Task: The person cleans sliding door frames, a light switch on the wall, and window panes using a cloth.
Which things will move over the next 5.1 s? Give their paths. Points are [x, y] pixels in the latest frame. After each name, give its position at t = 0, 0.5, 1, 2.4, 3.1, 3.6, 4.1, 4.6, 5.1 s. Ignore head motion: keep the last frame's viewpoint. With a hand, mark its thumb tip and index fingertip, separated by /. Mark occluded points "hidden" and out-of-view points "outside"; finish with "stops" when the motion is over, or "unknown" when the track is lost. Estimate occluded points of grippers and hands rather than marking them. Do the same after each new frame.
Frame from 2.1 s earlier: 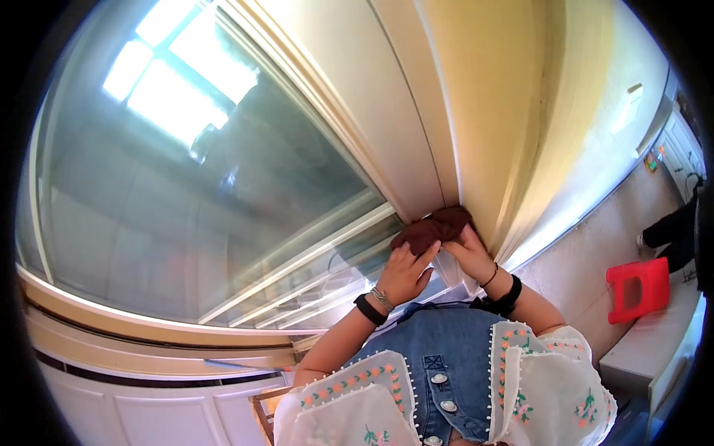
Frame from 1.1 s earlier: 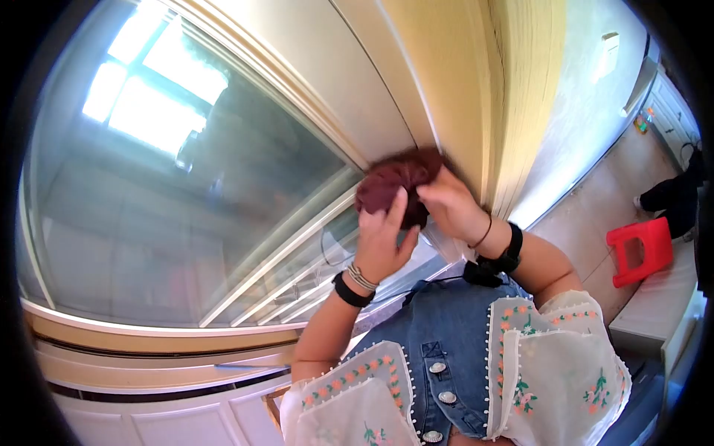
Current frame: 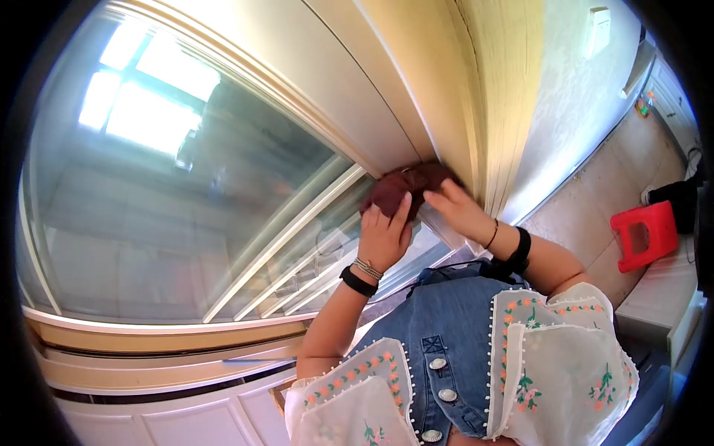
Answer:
maroon cleaning cloth: [408, 187] [414, 194] [404, 176] [382, 136] [427, 200] [419, 226] [389, 224] [326, 266] [249, 310]
left hand: [409, 223]/[412, 194] [412, 230]/[420, 203] [410, 213]/[405, 182] [395, 180]/[372, 139] [419, 228]/[425, 208] [405, 257]/[407, 248] [393, 253]/[391, 228] [332, 288]/[322, 268] [264, 312]/[236, 311]
right hand: [427, 193]/[421, 182] [426, 201]/[432, 194] [412, 192]/[424, 185] [387, 179]/[388, 138] [434, 218]/[426, 196] [441, 234]/[432, 226] [411, 231]/[411, 220] [348, 271]/[342, 262] [260, 321]/[255, 311]

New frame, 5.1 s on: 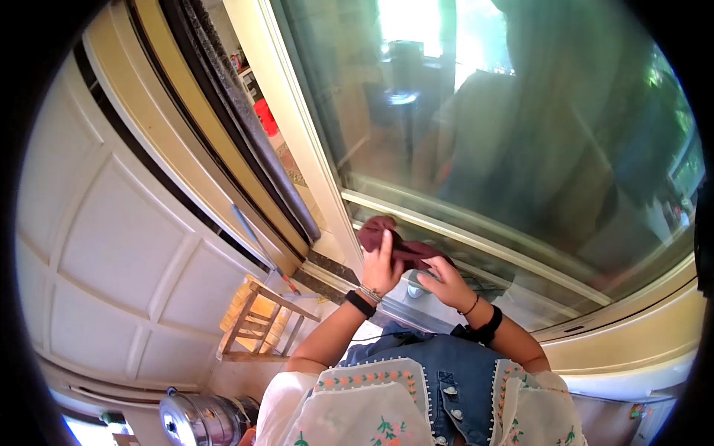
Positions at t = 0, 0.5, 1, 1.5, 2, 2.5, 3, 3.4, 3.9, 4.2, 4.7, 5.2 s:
maroon cleaning cloth: [400, 246] [405, 255] [479, 296] [533, 316] [552, 308] [493, 261] [423, 236] [475, 258] [571, 301] [578, 302] [528, 321] [494, 305]
left hand: [396, 257]/[378, 227] [405, 268]/[390, 241] [474, 317]/[486, 295] [522, 336]/[538, 316] [542, 322]/[566, 309] [471, 277]/[489, 256] [410, 244]/[398, 211] [471, 274]/[466, 239] [565, 320]/[586, 309] [573, 328]/[592, 313] [514, 336]/[524, 332] [467, 320]/[480, 315]
right hand: [416, 275]/[415, 257] [423, 283]/[422, 270] [490, 313]/[488, 301] [549, 331]/[548, 320] [567, 328]/[571, 308] [503, 296]/[507, 271] [434, 270]/[434, 247] [490, 291]/[493, 278] [587, 322]/[591, 304] [588, 330]/[598, 308] [546, 339]/[545, 324] [505, 324]/[502, 319]

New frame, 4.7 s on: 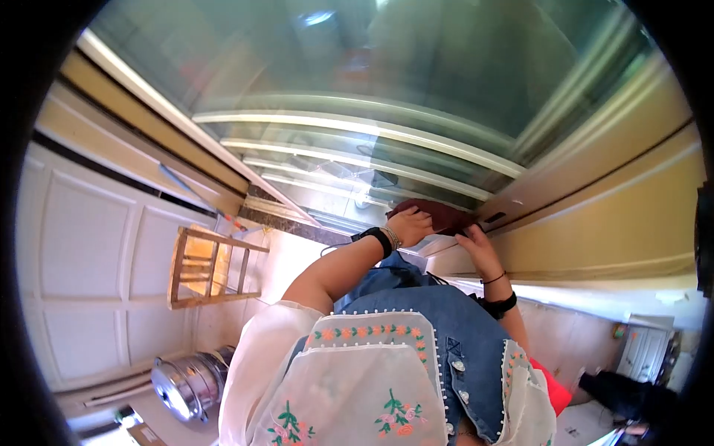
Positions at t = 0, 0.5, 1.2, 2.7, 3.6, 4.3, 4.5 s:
maroon cleaning cloth: [435, 215] [387, 197] [269, 166] [432, 229] [334, 198] [321, 198] [321, 207]
left hand: [424, 234]/[438, 229] [363, 216]/[378, 209] [260, 187]/[269, 181] [411, 242]/[417, 238] [309, 214]/[317, 205] [315, 218]/[320, 204] [316, 223]/[320, 210]
right hand: [457, 236]/[456, 219] [396, 216]/[396, 211] [266, 186]/[275, 177] [443, 240]/[446, 236] [340, 211]/[345, 203] [324, 209]/[329, 202] [324, 214]/[327, 209]

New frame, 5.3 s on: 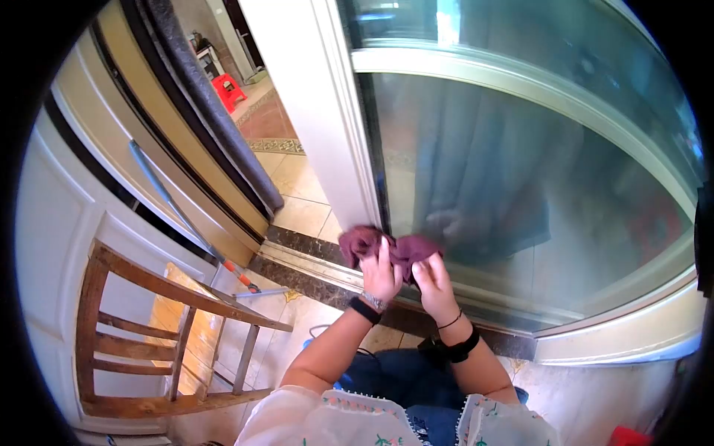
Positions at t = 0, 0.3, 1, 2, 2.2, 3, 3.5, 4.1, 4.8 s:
maroon cleaning cloth: [390, 249] [381, 208] [384, 239] [466, 258] [444, 271] [566, 285] [467, 249] [594, 267] [564, 240]
left hand: [398, 266]/[384, 238] [392, 200]/[367, 150] [399, 249]/[370, 229] [468, 263]/[453, 230] [442, 264]/[449, 255] [568, 304]/[567, 295] [476, 270]/[470, 264] [569, 283]/[590, 258] [516, 261]/[532, 225]
right hand: [412, 270]/[411, 249] [409, 250]/[422, 197] [401, 264]/[407, 247] [481, 284]/[483, 274] [477, 296]/[479, 294] [576, 294]/[587, 280] [459, 296]/[488, 255] [594, 316]/[613, 289] [564, 306]/[597, 269]

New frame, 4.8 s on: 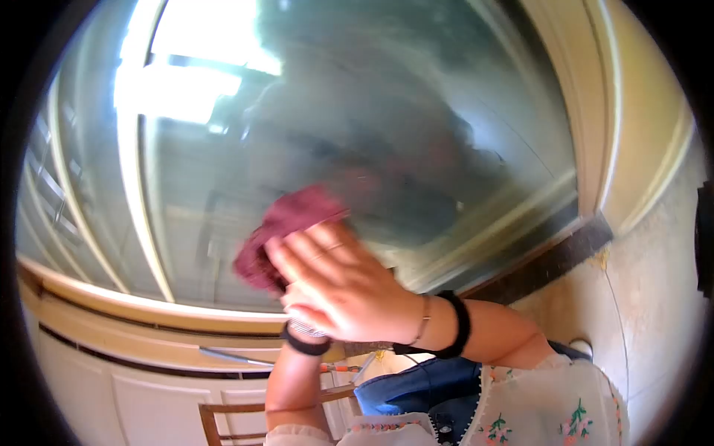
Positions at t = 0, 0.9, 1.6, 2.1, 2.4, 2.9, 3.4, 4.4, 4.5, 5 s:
maroon cleaning cloth: [290, 229] [550, 164] [403, 126] [443, 184] [411, 235] [386, 257] [476, 219] [480, 222] [484, 220] [489, 230]
left hand: [320, 268]/[292, 237] [544, 199]/[538, 142] [400, 171]/[379, 130] [460, 213]/[453, 185] [414, 255]/[409, 226] [388, 265]/[365, 238] [480, 253]/[470, 232] [485, 260]/[474, 236] [490, 260]/[479, 236] [485, 270]/[476, 244]
right hand: [281, 316]/[259, 257] [479, 141]/[542, 70] [381, 215]/[391, 131] [489, 138]/[487, 85] [496, 173]/[502, 160] [463, 270]/[471, 261] [489, 164]/[500, 163] [480, 161]/[492, 161] [489, 163]/[502, 162] [484, 169]/[496, 169]

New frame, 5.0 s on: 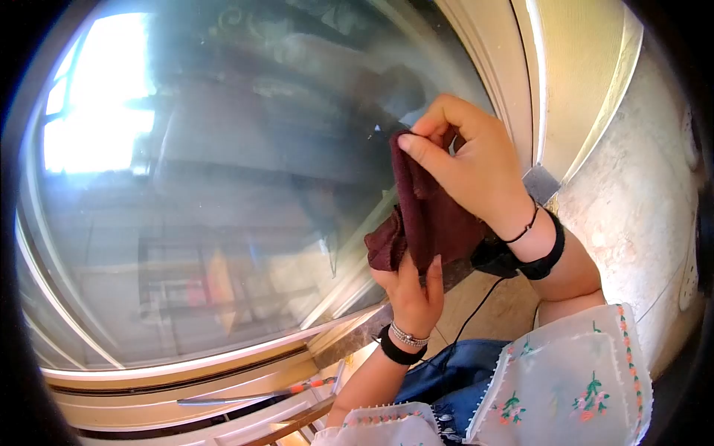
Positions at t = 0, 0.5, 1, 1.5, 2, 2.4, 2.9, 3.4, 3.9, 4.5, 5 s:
maroon cleaning cloth: [427, 212] [428, 215] [424, 215] [446, 203] [404, 286] [274, 140] [424, 157] outside [459, 196] [428, 236] [386, 213]
left hand: [433, 258]/[415, 231] [448, 258]/[434, 233] [439, 265]/[425, 239] [437, 271]/[404, 247] [422, 299]/[395, 282] [338, 256]/[313, 261] [434, 251]/[408, 228] [371, 202]/[258, 167] [456, 239]/[454, 206] [426, 274]/[421, 248] [394, 252]/[383, 229]
right hand: [407, 139]/[422, 137] [397, 138]/[412, 131] [405, 144]/[420, 140] [434, 105]/[447, 111] [356, 247]/[368, 236] [288, 237]/[261, 204] [390, 200]/[376, 160] unknown

